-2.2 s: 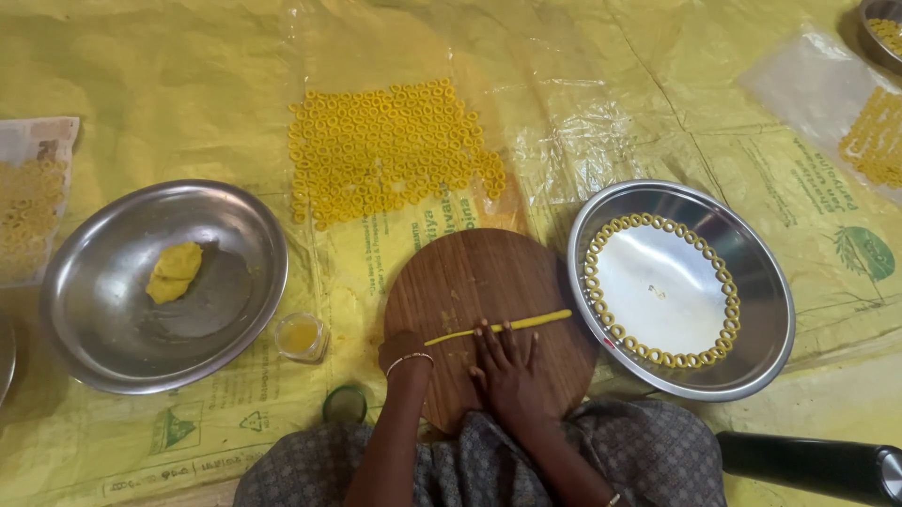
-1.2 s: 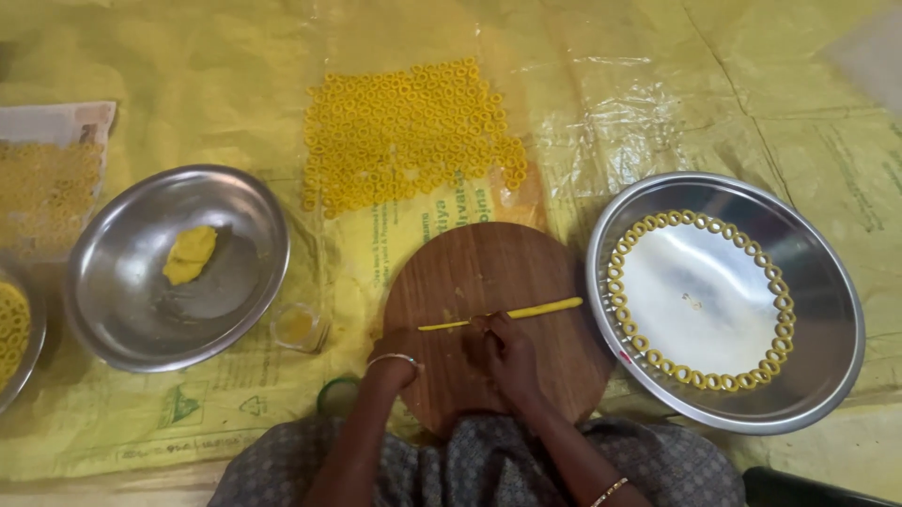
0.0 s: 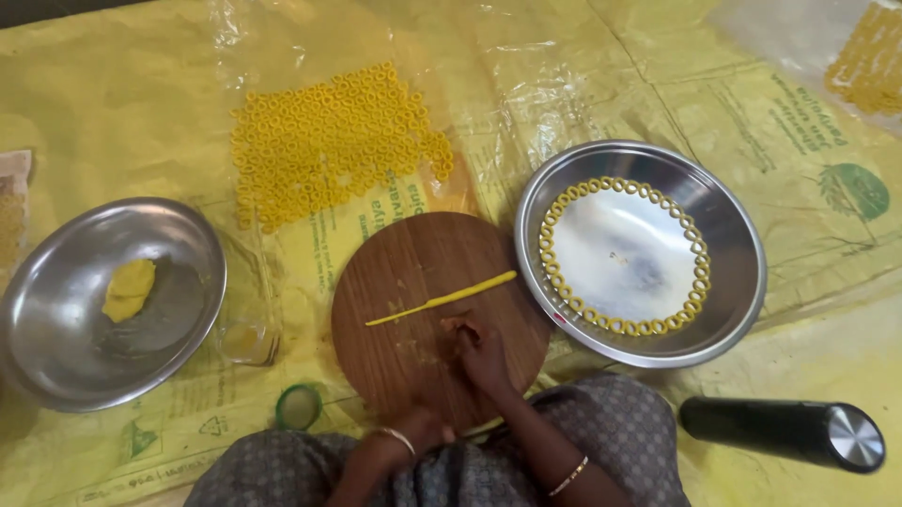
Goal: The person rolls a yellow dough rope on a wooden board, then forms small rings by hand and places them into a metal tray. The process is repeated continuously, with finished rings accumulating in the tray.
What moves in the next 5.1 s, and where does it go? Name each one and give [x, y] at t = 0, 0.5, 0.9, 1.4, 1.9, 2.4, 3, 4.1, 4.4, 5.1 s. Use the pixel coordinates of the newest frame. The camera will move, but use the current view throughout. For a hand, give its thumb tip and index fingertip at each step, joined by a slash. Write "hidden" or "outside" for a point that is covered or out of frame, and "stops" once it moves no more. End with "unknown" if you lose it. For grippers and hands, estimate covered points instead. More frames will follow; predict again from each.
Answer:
yellow dough rope: [444, 300] [461, 294] [462, 294] [459, 293] [459, 295] [459, 295] [465, 294] [473, 289] stops
left hand: [446, 432]/[447, 422] [387, 336]/[391, 314] [412, 321]/[411, 321] [405, 317]/[407, 317] [411, 321]/[411, 321] [410, 318]/[409, 318] [410, 315]/[412, 319] [409, 326]/[406, 317] [403, 328]/[403, 324] [400, 313]/[400, 312]
right hand: [462, 333]/[447, 324] [451, 324]/[439, 322] [430, 338]/[427, 322] [427, 341]/[423, 334] [430, 326]/[423, 323] [431, 322]/[424, 316] [429, 323]/[421, 317] [425, 330]/[413, 314] [420, 331]/[416, 323] [420, 328]/[416, 322]

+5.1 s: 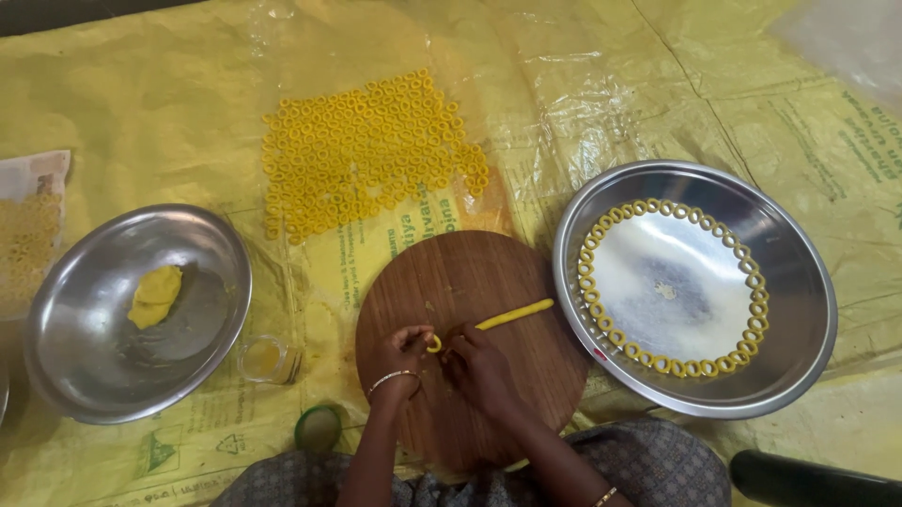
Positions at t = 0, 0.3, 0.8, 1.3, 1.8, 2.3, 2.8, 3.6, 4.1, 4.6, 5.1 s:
small yellow dough ring: [434, 344] [444, 342] [450, 342] [453, 341] [460, 340] [459, 336] [462, 334] stops
left hand: [430, 335]/[430, 333] [437, 330]/[437, 329] [444, 331]/[444, 331] [446, 334]/[444, 327] [447, 333]/[449, 331] [458, 336]/[452, 329] [459, 332]/[456, 327] [459, 330]/[457, 325] [460, 330]/[458, 328] [454, 328]/[454, 325] [461, 330]/[460, 326]
right hand: [450, 355]/[446, 349] [454, 338]/[454, 328] [458, 338]/[454, 330] [460, 335]/[456, 329] [469, 336]/[463, 327] [466, 335]/[463, 327] [471, 329]/[466, 322] stops

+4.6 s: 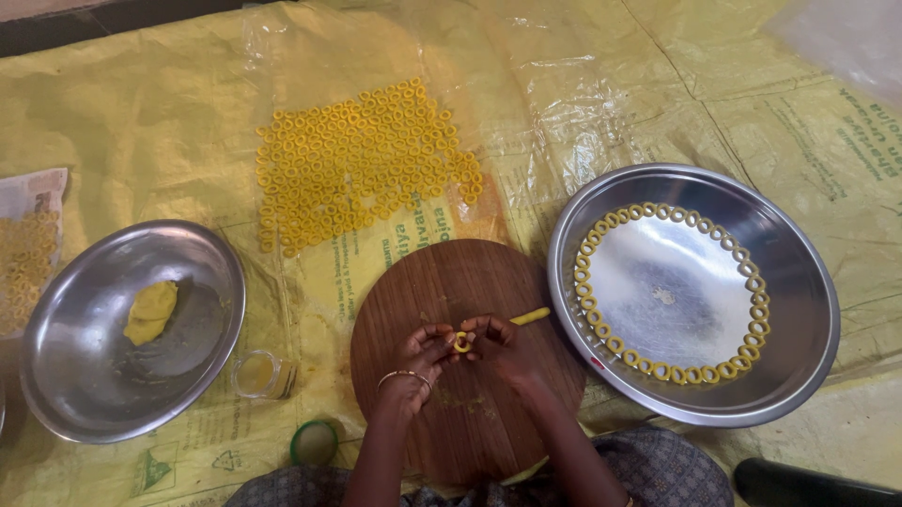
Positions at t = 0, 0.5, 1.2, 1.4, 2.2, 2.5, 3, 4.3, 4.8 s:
small yellow dough ring: [462, 342] [463, 342] [463, 344] [462, 341] [497, 320] [552, 303] [619, 283] stops
left hand: [448, 336]/[449, 333] [456, 339]/[455, 334] [457, 337]/[455, 330] [454, 334]/[454, 329] [471, 331]/[470, 324] [502, 386]/[496, 378] [512, 386]/[506, 386] stops
right hand: [472, 335]/[466, 329] [470, 337]/[467, 329] [470, 338]/[466, 330] [475, 333]/[467, 325] [499, 330]/[499, 317] [561, 310]/[558, 297] [631, 284]/[630, 279] [631, 280]/[623, 273] [630, 280]/[624, 271]

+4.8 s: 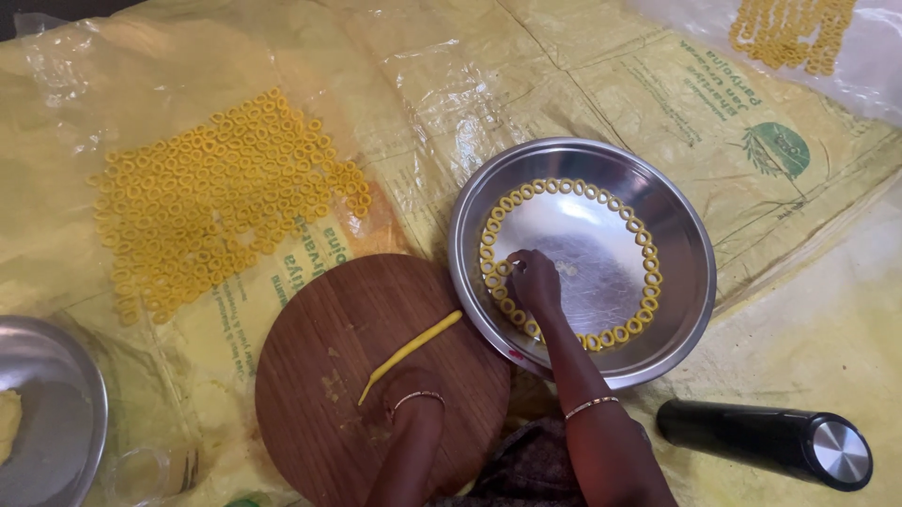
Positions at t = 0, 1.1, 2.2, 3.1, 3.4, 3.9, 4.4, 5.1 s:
yellow dough rope: [407, 349] [407, 349] [354, 395] [344, 414] [347, 411] [341, 420] [334, 421] [329, 414]
small yellow dough ring: [503, 269] hidden [478, 291] stops
left hand: [425, 392]/[422, 397] [424, 399]/[419, 400] [328, 403]/[327, 392] [314, 412]/[322, 398] [322, 410]/[320, 404] [323, 413]/[318, 389] [323, 464]/[303, 425] [319, 435]/[297, 421]
right hand: [518, 267]/[511, 258] [498, 266]/[489, 254] [424, 372]/[406, 356] [416, 388]/[395, 367] [415, 389]/[396, 369] [359, 443]/[340, 398] [320, 449]/[319, 400] [314, 438]/[310, 393]

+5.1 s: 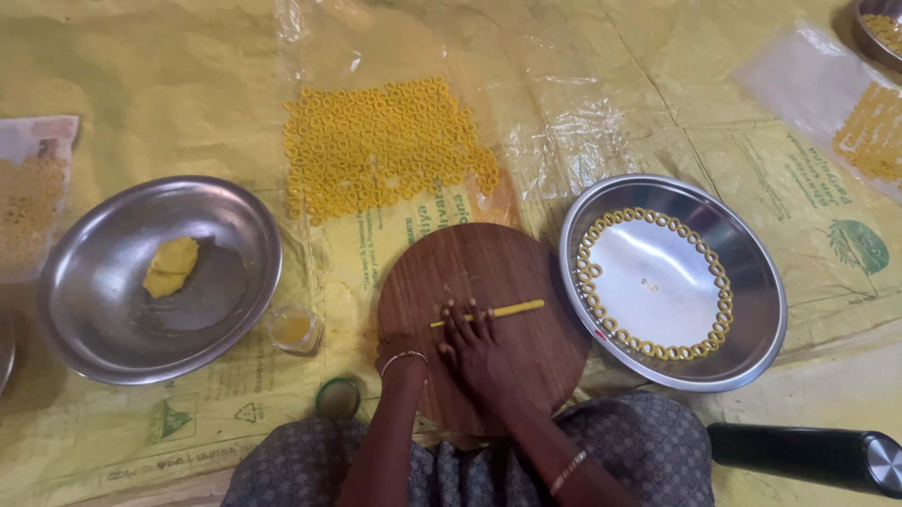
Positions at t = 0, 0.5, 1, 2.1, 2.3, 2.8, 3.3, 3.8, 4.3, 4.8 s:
yellow dough rope: [490, 313] [493, 322] [498, 325] [502, 322] [499, 312] [503, 318] stops
left hand: [419, 364]/[399, 349] [417, 355]/[398, 344] [418, 351]/[395, 342] [410, 337]/[403, 349] [415, 345]/[405, 351] [422, 356]/[400, 350] [423, 359]/[405, 354] [423, 360]/[408, 356] [422, 361]/[411, 360] [424, 363]/[417, 364]
right hand: [443, 347]/[448, 311] [452, 362]/[456, 324] [453, 367]/[461, 327] [467, 360]/[470, 322] [462, 340]/[468, 305] [468, 352]/[474, 314] [477, 356]/[480, 319] [480, 358]/[482, 321] [481, 359]/[483, 322] [484, 350]/[484, 315]

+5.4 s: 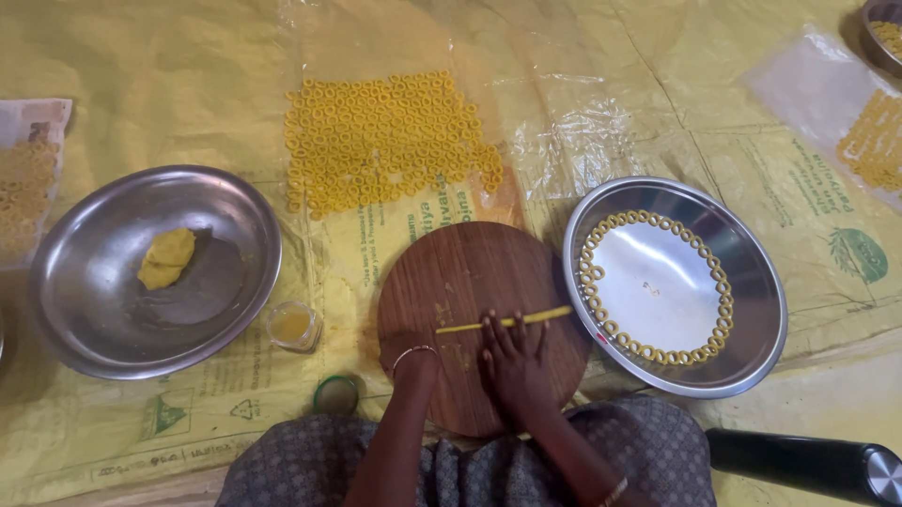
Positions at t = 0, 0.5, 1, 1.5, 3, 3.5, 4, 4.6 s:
left hand: [422, 358]/[419, 361] [422, 359]/[419, 361] [423, 361]/[418, 360] [423, 362]/[416, 359] [444, 338]/[443, 326] [461, 324]/[455, 332] [461, 323]/[457, 323] [470, 316]/[467, 322]
right hand: [486, 349]/[487, 314] [486, 345]/[489, 310] [488, 334]/[492, 300] [490, 326]/[495, 293] [499, 339]/[493, 328] [474, 349]/[475, 339] [486, 342]/[478, 331] [484, 335]/[476, 321]

